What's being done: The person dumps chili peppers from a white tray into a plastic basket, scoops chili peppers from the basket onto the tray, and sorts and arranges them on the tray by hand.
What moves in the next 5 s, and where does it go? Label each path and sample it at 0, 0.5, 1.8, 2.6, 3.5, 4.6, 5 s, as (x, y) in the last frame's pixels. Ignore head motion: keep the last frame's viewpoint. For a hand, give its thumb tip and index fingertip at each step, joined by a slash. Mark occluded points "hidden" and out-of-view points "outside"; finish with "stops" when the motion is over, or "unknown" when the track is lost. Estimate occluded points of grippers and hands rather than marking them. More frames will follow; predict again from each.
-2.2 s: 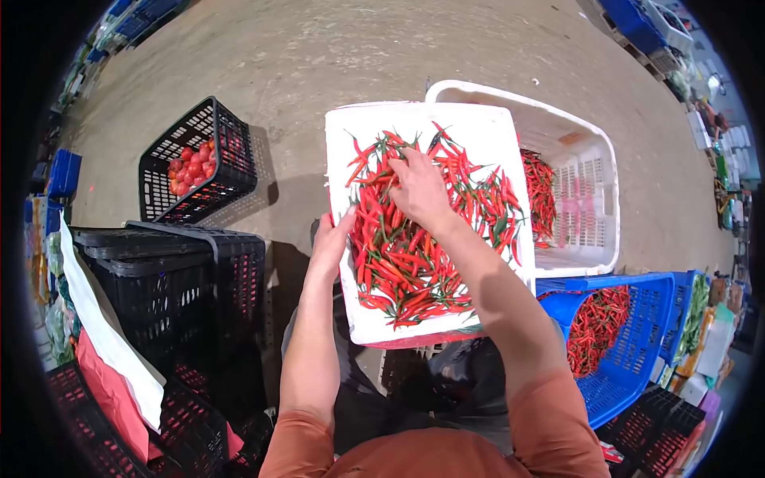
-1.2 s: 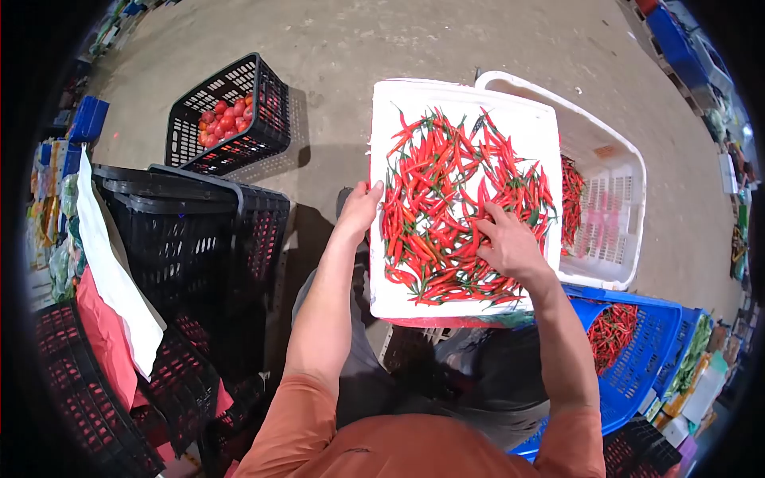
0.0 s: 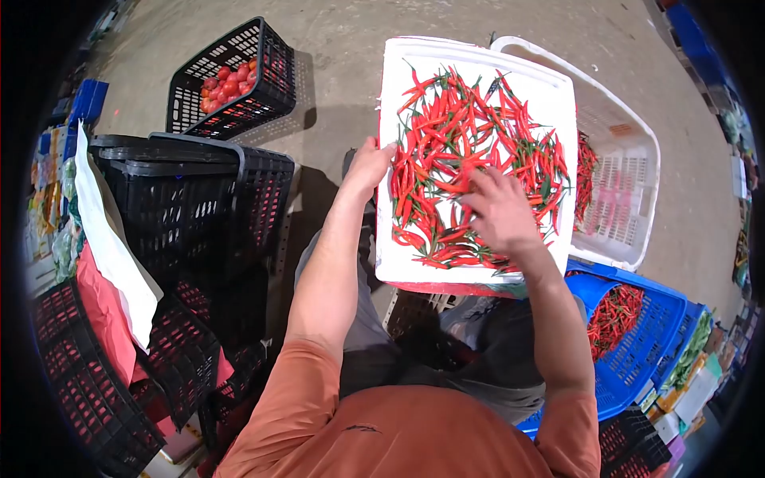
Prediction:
right hand: (479, 219)/(471, 199) (528, 193)/(534, 174) (444, 226)/(451, 221) (558, 409)/(560, 404) outside (542, 247)/(542, 227) (486, 181)/(499, 185)

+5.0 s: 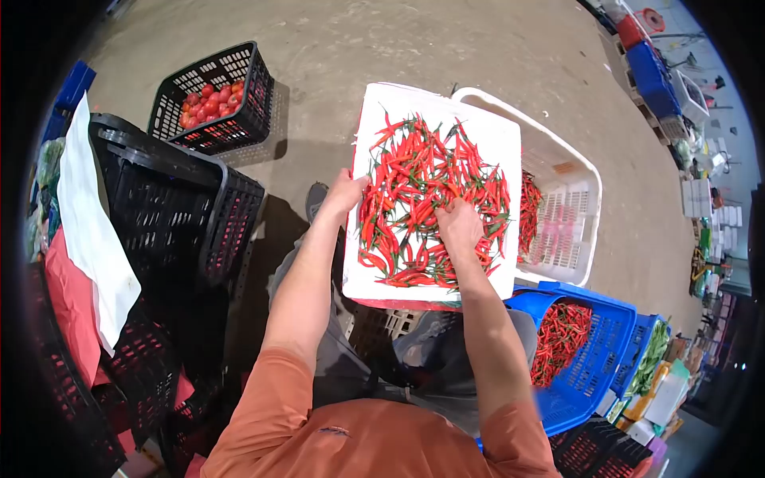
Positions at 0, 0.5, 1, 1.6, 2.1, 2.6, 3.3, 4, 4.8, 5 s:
small red chili pepper: hidden hidden hidden hidden hidden hidden hidden (400, 236) (430, 236) (453, 272)
right hand: (439, 211)/(450, 215) (527, 276)/(528, 282) outside/(471, 476) (403, 445)/(414, 434) (448, 477)/(436, 456) (385, 287)/(380, 270) (408, 249)/(411, 241) (397, 243)/(402, 239) (426, 243)/(430, 232) (454, 269)/(451, 265)

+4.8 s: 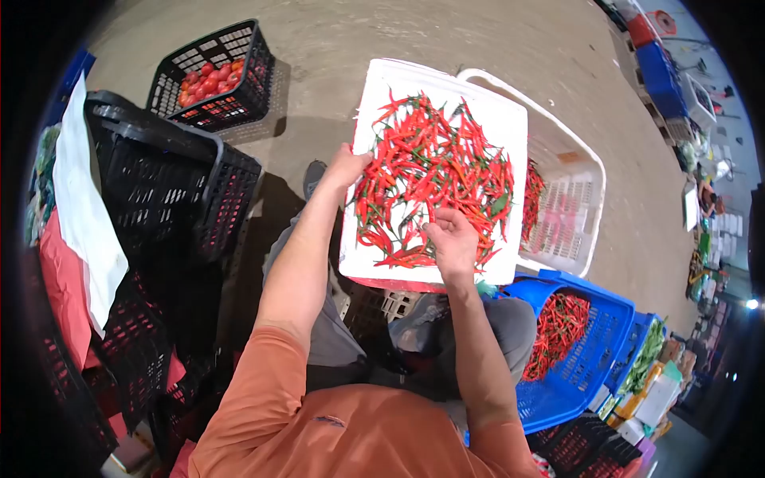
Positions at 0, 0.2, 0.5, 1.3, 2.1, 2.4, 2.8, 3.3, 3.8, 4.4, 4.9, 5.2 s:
small red chili pepper: (430, 215) (453, 253) (508, 349) hidden hidden hidden hidden hidden hidden hidden hidden hidden
left hand: (370, 153)/(356, 149) (372, 152)/(360, 147) (368, 155)/(360, 149) (368, 154)/(361, 151) (368, 156)/(359, 150) (370, 155)/(361, 149) (364, 149)/(359, 144) (420, 202)/(421, 185) (426, 260)/(437, 248) (449, 256)/(453, 244) (496, 223)/(497, 213) (491, 222)/(491, 213)
right hand: (426, 222)/(431, 211) (454, 250)/(451, 246) (499, 359)/(501, 356) (496, 425)/(494, 427) (396, 260)/(404, 232) (456, 235)/(460, 211) (521, 210)/(509, 215) (507, 205)/(496, 205) (505, 198)/(496, 200) (511, 194)/(504, 198) stops

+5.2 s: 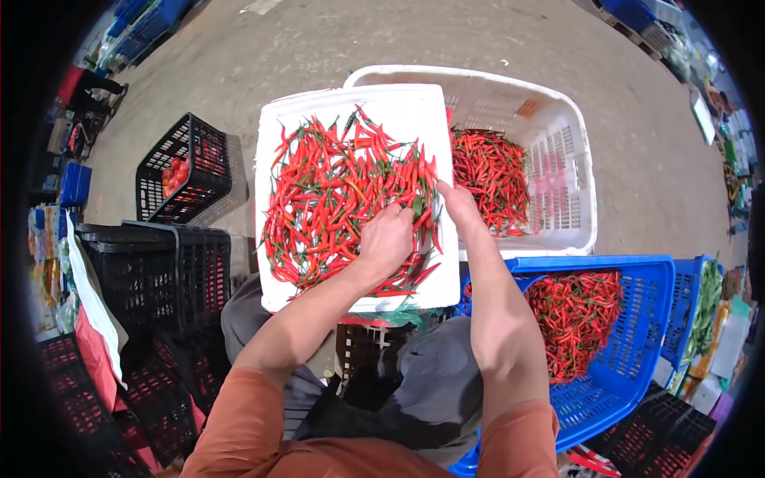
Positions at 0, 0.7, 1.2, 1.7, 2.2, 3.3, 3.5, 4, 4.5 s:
green leaf: (417, 208) (377, 223) (267, 240) hidden hidden hidden hidden hidden hidden
left hand: (409, 225)/(408, 215) (369, 231)/(369, 230) (259, 237)/(258, 237) (279, 257)/(272, 237) (331, 279)/(330, 265) (391, 229)/(383, 197) (391, 243)/(386, 215) (413, 222)/(405, 191) (424, 265)/(430, 237)

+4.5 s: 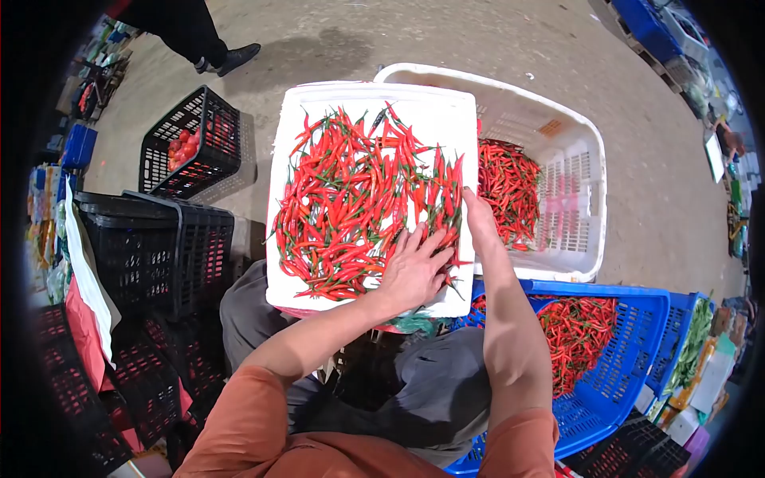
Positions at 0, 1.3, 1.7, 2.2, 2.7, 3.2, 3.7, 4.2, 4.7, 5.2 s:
white foam tray: (374, 198) (374, 197) (373, 199) (372, 201) (369, 199) (375, 175) (374, 198) (373, 199) (373, 202) (372, 209)
left hand: (440, 276)/(450, 249) (421, 166)/(420, 163) (242, 210)/(238, 206) (115, 361)/(237, 412) outside (153, 438)/(174, 439) (132, 404)/(147, 398) (127, 389)/(139, 379) (102, 333)/(112, 317) (103, 306)/(120, 286)

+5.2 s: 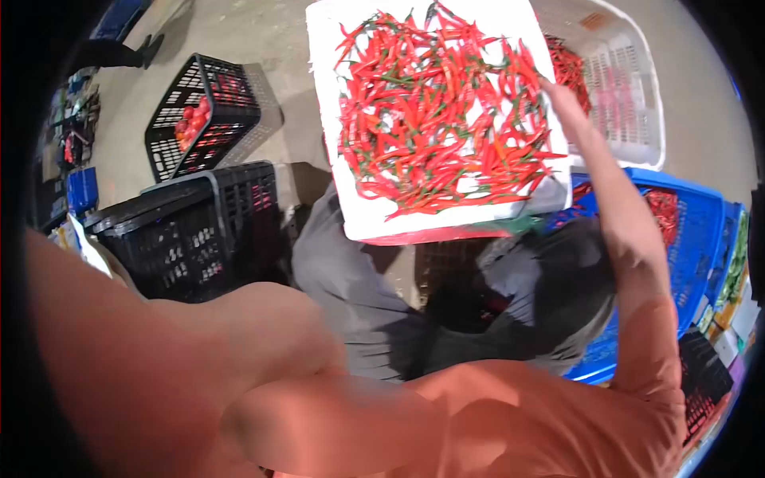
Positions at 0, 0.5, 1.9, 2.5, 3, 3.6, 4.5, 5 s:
white foam tray: (440, 110) (439, 108) (441, 103) (439, 103) (438, 103) (439, 98) stops
orange chili pepper: hidden hidden hidden (435, 192) (321, 262) (390, 268) hidden hidden
left hand: (131, 363)/(148, 298) (109, 367)/(101, 333) (468, 177)/(468, 168) (434, 211)/(435, 177) (330, 273)/(322, 250) (390, 275)/(397, 269) (412, 460)/(411, 455) (410, 418)/(408, 415)

